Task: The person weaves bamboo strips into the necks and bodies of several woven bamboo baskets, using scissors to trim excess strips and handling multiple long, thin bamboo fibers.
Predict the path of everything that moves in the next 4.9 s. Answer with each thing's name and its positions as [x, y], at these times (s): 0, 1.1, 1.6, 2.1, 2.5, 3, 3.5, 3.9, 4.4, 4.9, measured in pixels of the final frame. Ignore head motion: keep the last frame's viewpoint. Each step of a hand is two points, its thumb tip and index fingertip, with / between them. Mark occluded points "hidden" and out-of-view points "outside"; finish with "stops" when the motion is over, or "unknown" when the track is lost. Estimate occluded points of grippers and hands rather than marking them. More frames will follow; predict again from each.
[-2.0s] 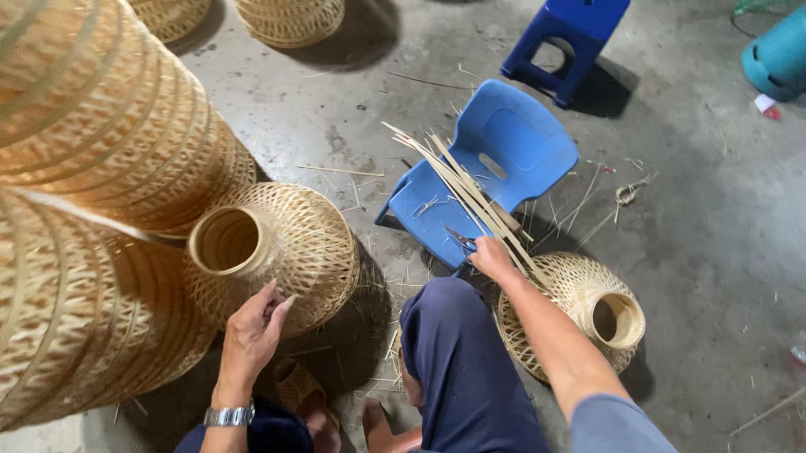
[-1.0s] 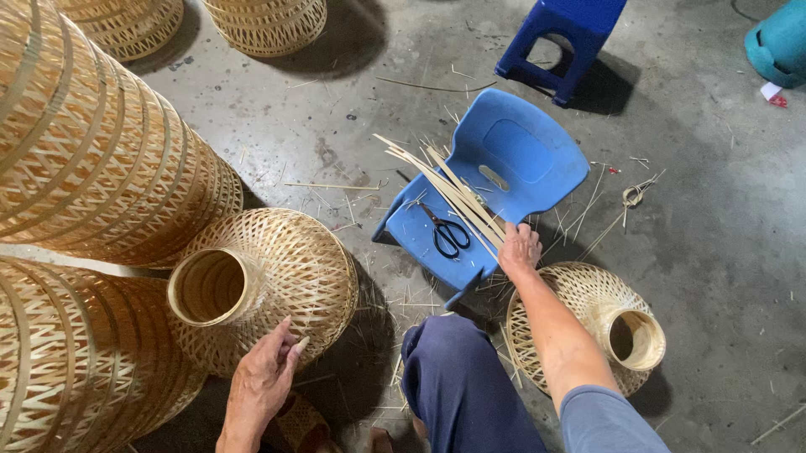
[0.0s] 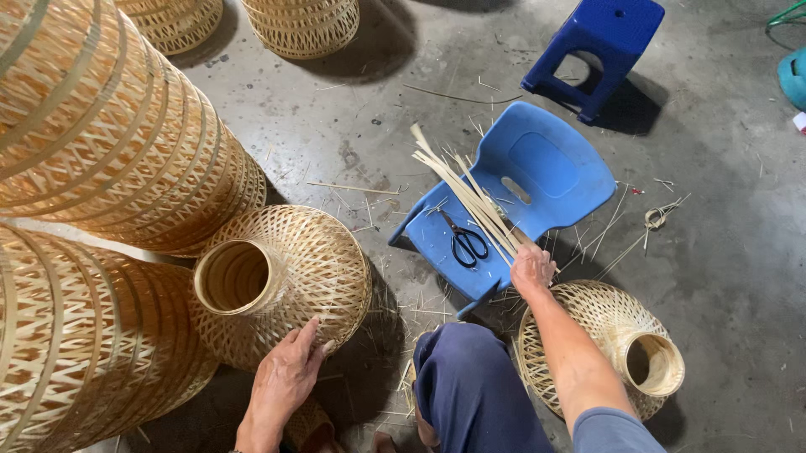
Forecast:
pale yellow bamboo strip: [476, 199] [332, 268] [231, 390] [283, 418] [307, 438] outside outside outside outside outside
left hand: [323, 349]/[315, 318] [370, 358]/[385, 328] [262, 403]/[267, 383] [155, 431]/[155, 410] outside/[106, 446] outside outside outside outside outside
right hand: [521, 259]/[518, 251] [450, 420]/[440, 410] [474, 428]/[449, 419] outside outside/[486, 441] outside outside outside outside outside

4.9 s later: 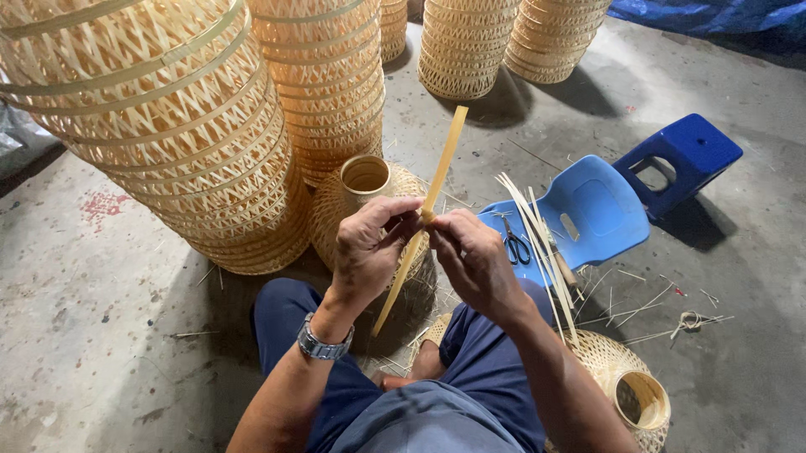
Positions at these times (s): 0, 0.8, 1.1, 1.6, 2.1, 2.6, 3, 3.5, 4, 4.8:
pale yellow bamboo strip: [424, 220] [428, 225] [431, 213] [426, 237] [415, 246] [418, 257] [390, 258] [384, 252] [393, 240] [365, 190]
thin bamboo sliver: hidden hidden hidden hidden hidden hidden hidden [489, 236] [524, 228] [620, 207]
left hand: [421, 226]/[420, 199] [421, 223]/[420, 212] [427, 232]/[422, 205] [428, 210]/[425, 189] [380, 130]/[374, 110] [433, 278]/[440, 267] [404, 264]/[418, 257] [396, 275]/[404, 269] [395, 289]/[401, 280] [362, 292]/[366, 274]
right hand: [430, 238]/[426, 226] [435, 231]/[437, 223] [433, 238]/[440, 224] [429, 251]/[434, 244] [424, 267]/[427, 258] [419, 275]/[436, 252] [431, 267]/[431, 260] [477, 247]/[476, 246] [521, 229]/[519, 229] [617, 200]/[621, 204]

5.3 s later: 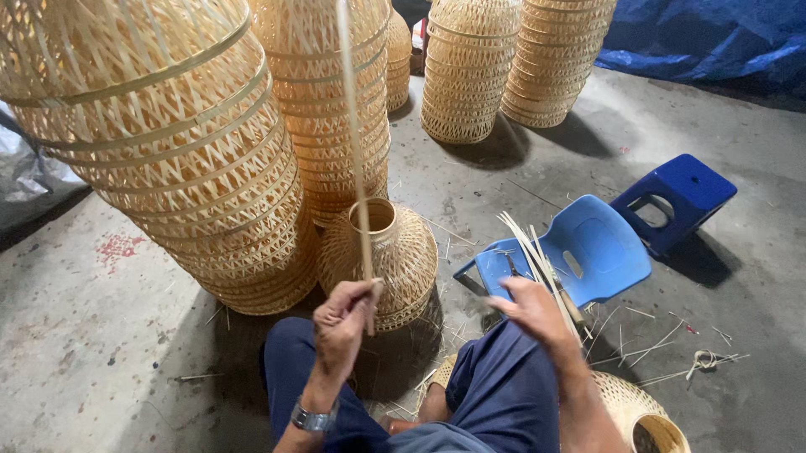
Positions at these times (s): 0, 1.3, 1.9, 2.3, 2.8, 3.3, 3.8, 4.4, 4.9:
pale yellow bamboo strip: [356, 164] [432, 205] [437, 210] [439, 202] [437, 187] [410, 195] [396, 195] [429, 214] [427, 239]
left hand: [368, 296]/[374, 285] [435, 238]/[435, 230] [436, 240]/[434, 230] [436, 254]/[437, 232] [432, 255]/[432, 234] [427, 252]/[420, 225] [358, 153]/[360, 137] [437, 262]/[435, 236] [436, 261]/[443, 250]
right hand: [487, 296]/[498, 280] [448, 261]/[441, 248] [450, 267]/[441, 251] [447, 265]/[439, 251] [442, 259]/[441, 255] [443, 260]/[435, 256] [447, 284]/[440, 286] [458, 288]/[452, 284] [453, 289]/[446, 287]

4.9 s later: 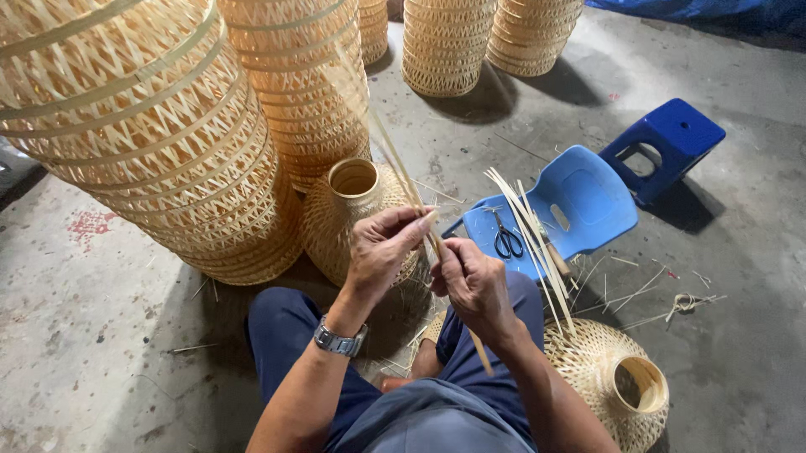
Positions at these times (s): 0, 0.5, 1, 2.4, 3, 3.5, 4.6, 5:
pale yellow bamboo strip: [413, 201] [367, 170] [304, 161] [536, 248] hidden hidden hidden hidden
tan bamboo strip: hidden hidden hidden hidden hidden [535, 246] [402, 152] [361, 177]
left hand: [423, 223]/[430, 212] [393, 201]/[399, 199] [297, 149]/[304, 145] [381, 276]/[377, 268] [387, 302]/[387, 280] [392, 304]/[390, 280] [444, 205]/[446, 199] [361, 175]/[361, 153]
right hand: [442, 252]/[436, 250] [441, 263]/[440, 266] [487, 284]/[490, 273] [545, 264]/[544, 268] [541, 276]/[542, 271] [543, 280]/[543, 274] [461, 267]/[454, 265] [467, 298]/[462, 313]

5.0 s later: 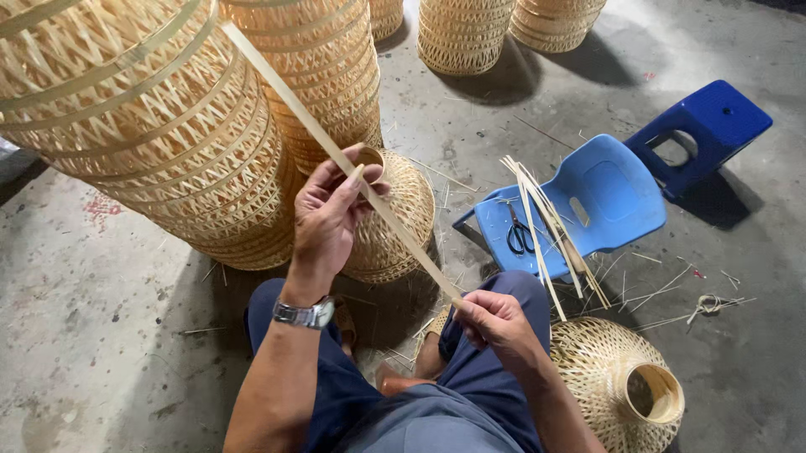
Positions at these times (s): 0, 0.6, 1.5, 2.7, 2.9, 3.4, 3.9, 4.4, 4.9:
tan bamboo strip: [353, 174] [414, 192] [430, 200] [447, 202] [450, 194] [427, 187] [409, 190] [382, 189] [419, 195]
left hand: [350, 174]/[352, 150] [412, 214]/[415, 203] [416, 248]/[423, 215] [423, 253]/[435, 219] [436, 251]/[439, 221] [419, 242]/[415, 224] [420, 241]/[417, 224] [319, 96]/[314, 114] [429, 257]/[433, 242]
right hand: [464, 303]/[458, 317] [454, 259]/[449, 244] [446, 254]/[438, 245] [448, 257]/[441, 247] [443, 254]/[440, 247] [425, 256]/[432, 247] [429, 247]/[422, 241] [440, 272]/[437, 268] [449, 279]/[441, 278]

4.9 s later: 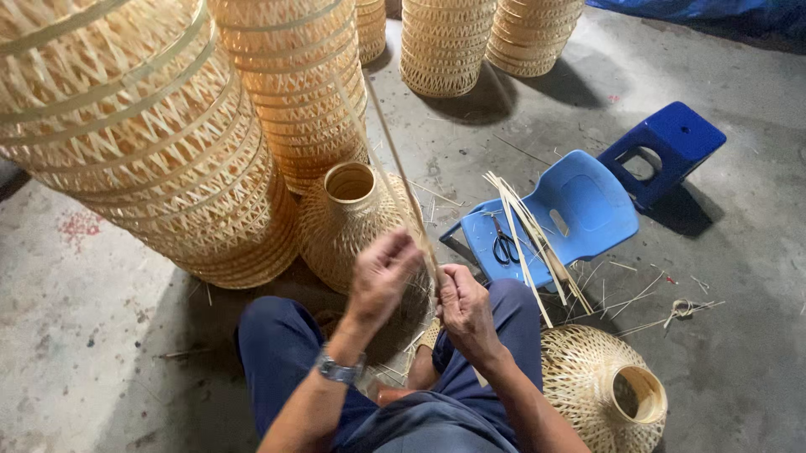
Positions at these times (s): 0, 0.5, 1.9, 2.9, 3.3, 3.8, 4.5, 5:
tan bamboo strip: [409, 195] [366, 182] [353, 192] [310, 230] [361, 211] [387, 205] [397, 207] [400, 208]
narrow bamboo strip: hidden hidden [381, 180] [536, 227] hidden hidden hidden hidden
left hand: [421, 252]/[425, 239] [415, 243]/[418, 243] [374, 211]/[382, 205] [306, 227]/[309, 218] [385, 223]/[387, 215] [397, 234]/[402, 223] stops
right hand: [441, 275]/[433, 274] [432, 273]/[432, 265] [443, 292]/[438, 301] [560, 255]/[578, 247] [437, 274]/[432, 267] [419, 256]/[414, 249] [414, 255]/[408, 244] [413, 255]/[407, 248]

